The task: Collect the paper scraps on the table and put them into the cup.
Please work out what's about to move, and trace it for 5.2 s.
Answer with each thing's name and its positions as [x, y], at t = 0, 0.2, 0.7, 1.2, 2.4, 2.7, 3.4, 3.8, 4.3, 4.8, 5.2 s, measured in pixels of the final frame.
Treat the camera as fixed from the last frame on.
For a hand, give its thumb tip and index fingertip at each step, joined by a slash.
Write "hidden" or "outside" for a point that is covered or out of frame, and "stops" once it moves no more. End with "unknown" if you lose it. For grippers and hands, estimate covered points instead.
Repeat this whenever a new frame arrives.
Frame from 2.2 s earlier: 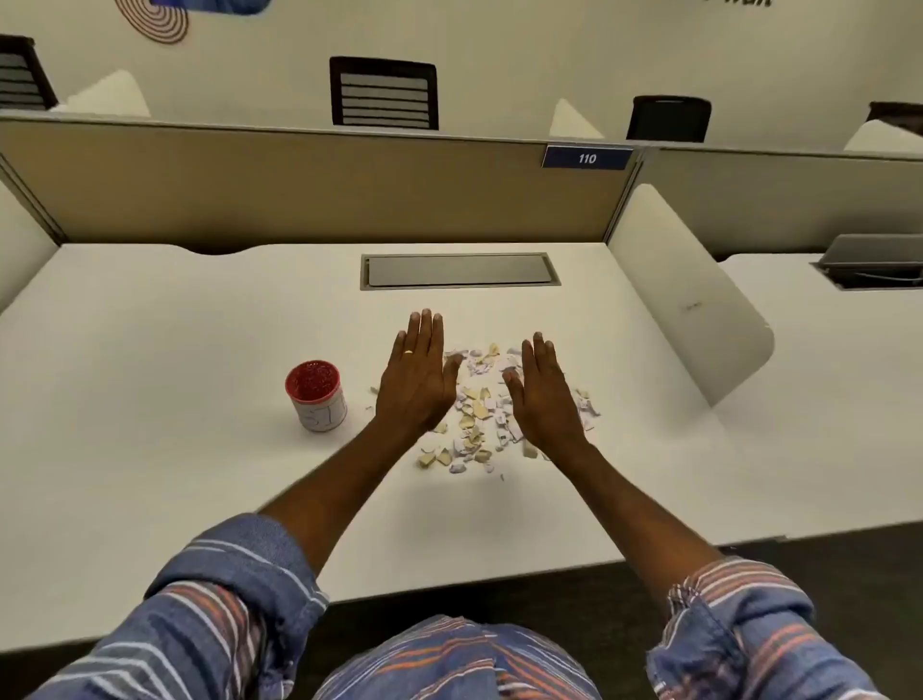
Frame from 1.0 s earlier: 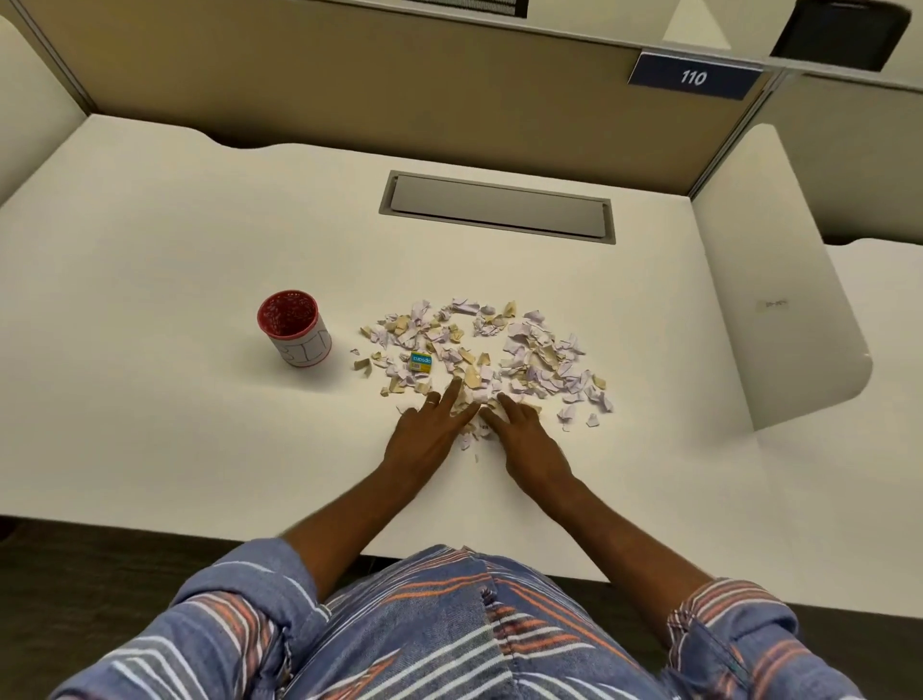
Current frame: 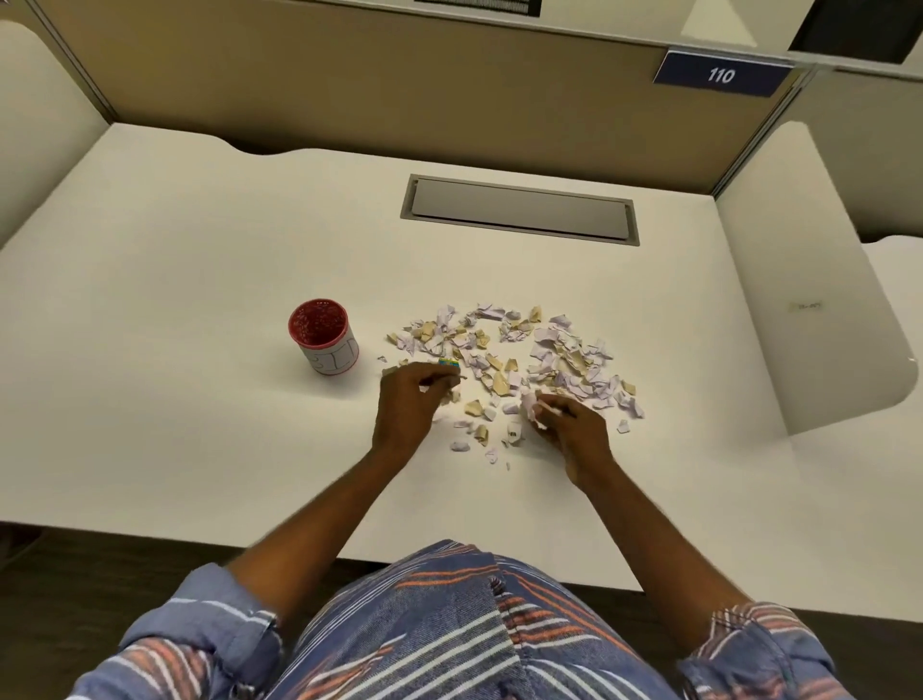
bunch of paper scraps: [444, 381] [388, 340] [318, 318] [307, 311] hidden hidden hidden hidden hidden hidden hidden
bunch of white paper scraps: [532, 407] [527, 411] [462, 383] [360, 325] [319, 336] stops
bunch of paper scraps: hidden hidden hidden hidden hidden hidden [431, 389] [431, 393] [460, 419] [453, 414] [441, 404]
bunch of paper scraps with a blue piece: [448, 365] [448, 365] [448, 365] hidden hidden hidden [463, 396] [477, 399] [481, 404] stops
left hand: [454, 378]/[456, 370] [391, 337]/[393, 328] [313, 324]/[320, 315] [292, 313]/[313, 304] [287, 311]/[296, 303] [358, 330]/[359, 309] [425, 404]/[432, 378] [424, 395]/[433, 375] [477, 443]/[467, 393] [450, 419]/[460, 399] [445, 402]/[447, 391]
right hand: [535, 411]/[538, 400] [531, 416]/[537, 405] [466, 389]/[465, 374] [364, 330]/[362, 317] [328, 299]/[326, 293] [383, 324]/[385, 311] [482, 408]/[472, 393] [496, 425]/[504, 379] [496, 436]/[475, 401] [506, 432]/[485, 392] [505, 413]/[493, 405]

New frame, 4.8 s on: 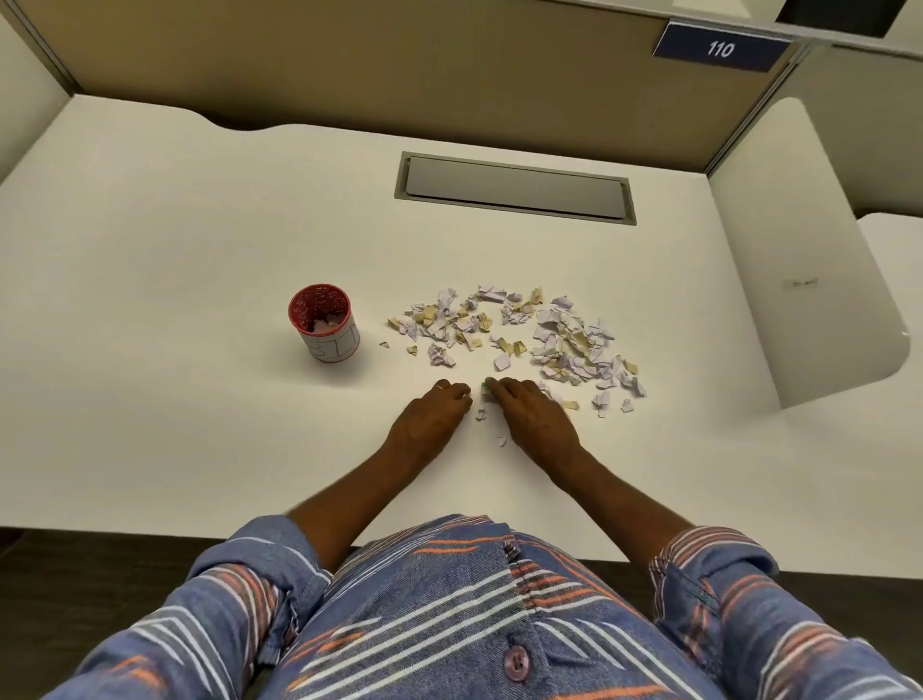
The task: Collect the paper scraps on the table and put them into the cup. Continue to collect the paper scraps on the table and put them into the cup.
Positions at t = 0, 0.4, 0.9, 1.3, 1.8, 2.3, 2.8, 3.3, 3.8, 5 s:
bunch of paper scraps: [461, 398] [451, 389] [338, 299] [325, 313] [327, 316] hidden hidden hidden hidden hidden
bunch of paper scraps with a blue piece: [490, 391] [493, 393] [490, 389] [489, 395] [483, 373] [356, 296] [325, 295] [322, 320] stops
left hand: [459, 403]/[467, 384] [455, 387]/[456, 376] [340, 298]/[340, 288] [321, 311]/[323, 299] [316, 309]/[327, 294] [294, 300]/[311, 282] [290, 299]/[298, 279] [284, 296]/[298, 282] [389, 342]/[383, 339] [519, 451]/[532, 424]
right hand: [515, 414]/[492, 376] [514, 396]/[501, 388] [499, 406]/[491, 372] [501, 409]/[486, 385] [481, 375]/[483, 363] [346, 300]/[341, 292] [324, 295]/[321, 286] [328, 289]/[324, 282] [448, 345]/[451, 345] [599, 403]/[611, 384]

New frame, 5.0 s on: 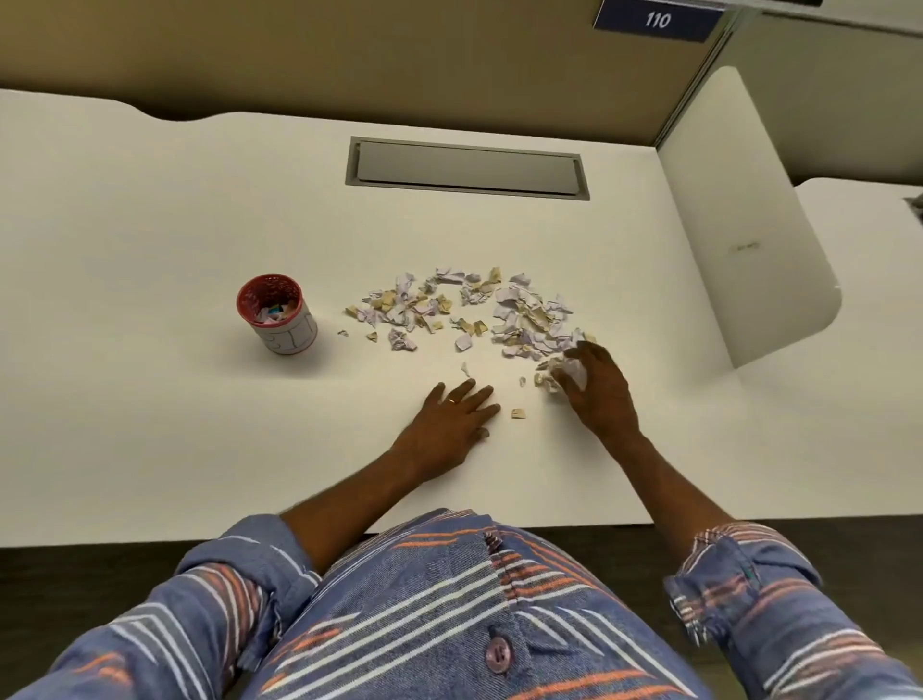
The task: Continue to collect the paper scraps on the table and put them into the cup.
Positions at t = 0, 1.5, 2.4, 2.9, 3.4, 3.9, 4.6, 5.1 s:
bunch of paper scraps: hidden [521, 410] [464, 411] [448, 418] [441, 411] [436, 398] [270, 304] [288, 311]
bunch of white paper scraps: [564, 374] [542, 413] [530, 417] [542, 420] [529, 413] [525, 403] [415, 365] [353, 324]
left hand: [484, 428]/[496, 401] [524, 424]/[527, 411] [475, 435]/[483, 411] [445, 440]/[464, 415] [428, 428]/[451, 413] [431, 407]/[441, 398] [265, 293]/[261, 284] [266, 303]/[275, 289]
right hand: [559, 374]/[570, 356] [545, 429]/[547, 389] [540, 435]/[529, 420] [592, 447]/[535, 414] [563, 436]/[537, 412] [539, 413]/[529, 405] [406, 364]/[398, 355] [342, 327]/[333, 321]

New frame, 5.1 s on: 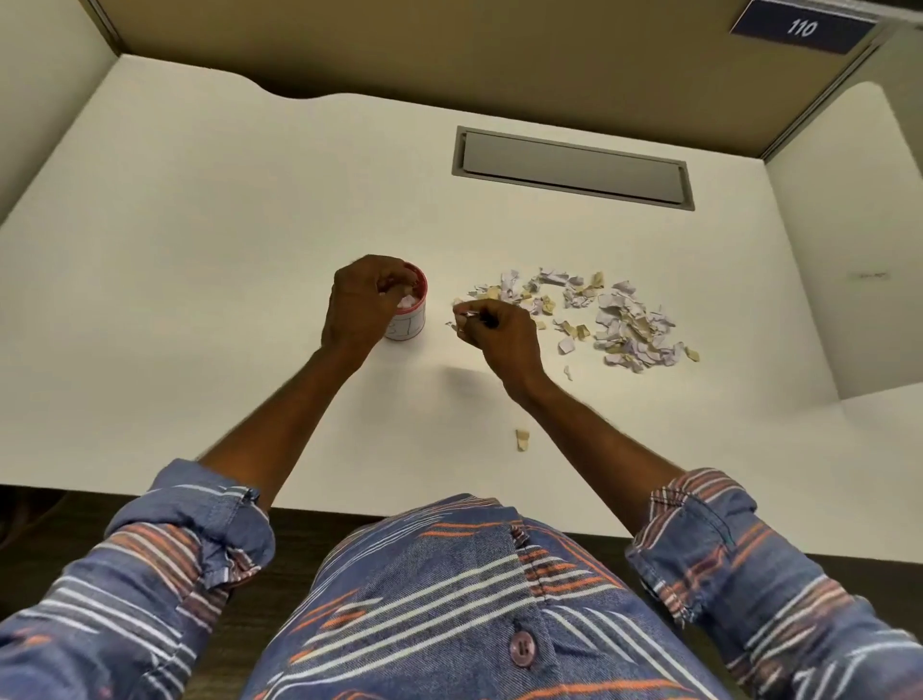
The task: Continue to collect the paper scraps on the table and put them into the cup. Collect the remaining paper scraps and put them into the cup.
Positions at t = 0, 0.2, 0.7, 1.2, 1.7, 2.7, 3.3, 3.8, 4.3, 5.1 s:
bunch of white paper scraps: [466, 318] [443, 292] [426, 266] [423, 274] [415, 280] [398, 294] [398, 294] [398, 294] [398, 294] hidden
bunch of paper scraps: hidden hidden hidden hidden [497, 321] [503, 317] [524, 338] [518, 353] [516, 349] [410, 288]
bunch of white and tan paper scraps: hidden hidden hidden hidden hidden [596, 368] [583, 374] [581, 387] [581, 377] [550, 356]
left hand: [400, 291]/[410, 277] [376, 277]/[396, 260] [378, 278]/[386, 255] [376, 265]/[390, 246] [418, 283]/[424, 268] [525, 348]/[525, 318] [544, 362]/[538, 321] [510, 377]/[521, 354] [511, 364]/[518, 357] [405, 296]/[411, 283]
right hand: [469, 321]/[460, 315] [447, 293]/[435, 287] [430, 268]/[417, 256] [428, 275]/[421, 264] [483, 382]/[477, 373] [610, 386]/[600, 375] [598, 399]/[589, 359] [608, 399]/[590, 379] [601, 380]/[592, 372] [552, 364]/[549, 359]

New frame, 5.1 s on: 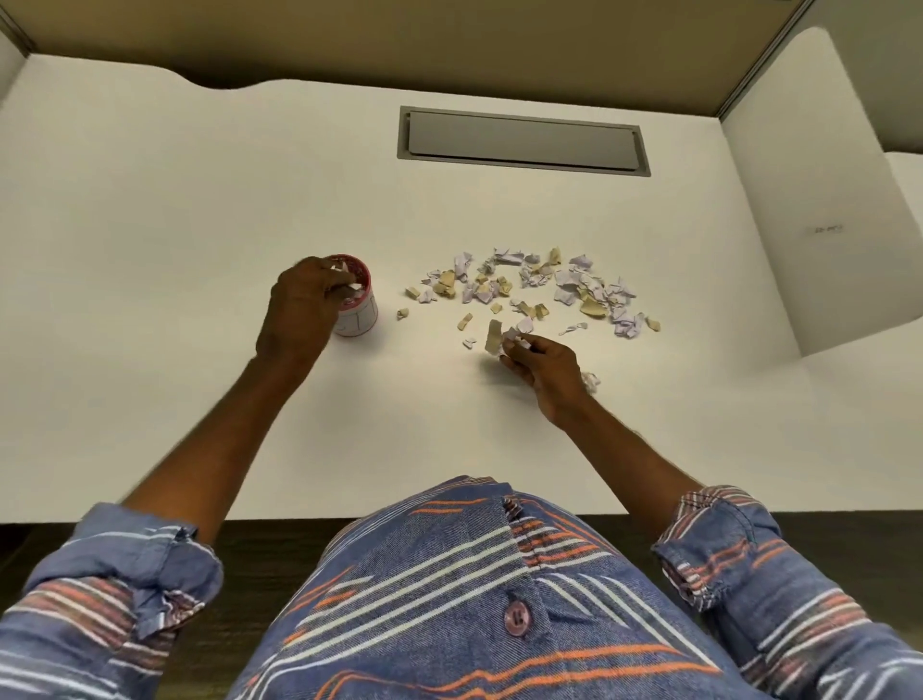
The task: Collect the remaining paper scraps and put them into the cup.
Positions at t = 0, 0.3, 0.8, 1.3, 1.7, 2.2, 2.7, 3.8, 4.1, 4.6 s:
bunch of paper scraps: [349, 281] [350, 290] [332, 289] hidden hidden hidden hidden hidden hidden hidden
bunch of white and tan paper scraps: [506, 339] [469, 326] [369, 273] [341, 274] [343, 280] stops
bunch of paper scraps: hidden hidden hidden hidden hidden hidden [453, 285] [467, 290] [473, 294] [469, 343]
bunch of white and tan paper scraps: hidden hidden hidden hidden hidden hidden hidden hidden [611, 317] [561, 343]
left hand: [343, 291]/[350, 277] [339, 289]/[354, 279] [312, 269]/[324, 255] [301, 280]/[315, 258] [324, 268]/[333, 255] [309, 274]/[332, 258] [343, 289]/[357, 280] [470, 303]/[465, 269] [484, 313]/[486, 291] [454, 341]/[469, 334]
right hand: [506, 347]/[504, 342] [471, 332]/[470, 324] [362, 275]/[364, 271] [355, 276]/[330, 262] [357, 271]/[337, 274] [441, 281]/[429, 273] [542, 386]/[578, 362] [537, 374]/[530, 363] [600, 349]/[611, 319] [570, 353]/[573, 339]

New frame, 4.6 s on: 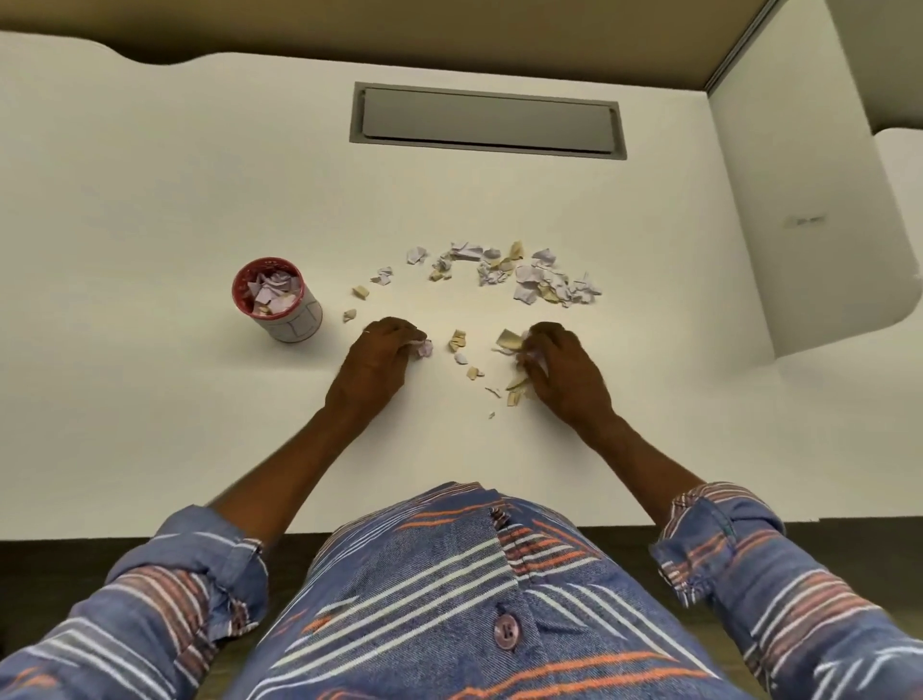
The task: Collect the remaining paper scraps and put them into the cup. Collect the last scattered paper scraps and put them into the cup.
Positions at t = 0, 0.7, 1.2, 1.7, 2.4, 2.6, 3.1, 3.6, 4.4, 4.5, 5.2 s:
bunch of paper scraps: [420, 348] [460, 368] [427, 363] [432, 389] [296, 285] [289, 285] [283, 291] [283, 291] hidden hidden hidden
bunch of white and tan paper scraps: [518, 348] [527, 386] [504, 393] [491, 401] [492, 387] [470, 374] [321, 315] [226, 276] [232, 296] stops
small cluster of paper scraps: hidden hidden hidden hidden [416, 398] [416, 398] [416, 398] [416, 398] [416, 398] [416, 398] [487, 392]
left hand: [401, 347]/[418, 339] [463, 375]/[471, 359] [439, 380]/[437, 340] [424, 391]/[434, 383] [282, 281]/[294, 273] [265, 289]/[275, 277] [245, 298]/[267, 258] [205, 296]/[210, 250] [248, 278]/[277, 273] [257, 280]/[283, 277] [334, 317]/[343, 310]
right hand: [526, 359]/[531, 343] [532, 396]/[534, 384] [535, 417]/[509, 376] [521, 413]/[503, 394] [505, 392]/[500, 380] [474, 376]/[469, 364] [358, 318]/[344, 311] [268, 278]/[262, 269] [329, 275]/[333, 272] [369, 311]/[375, 298] [485, 410]/[482, 396]

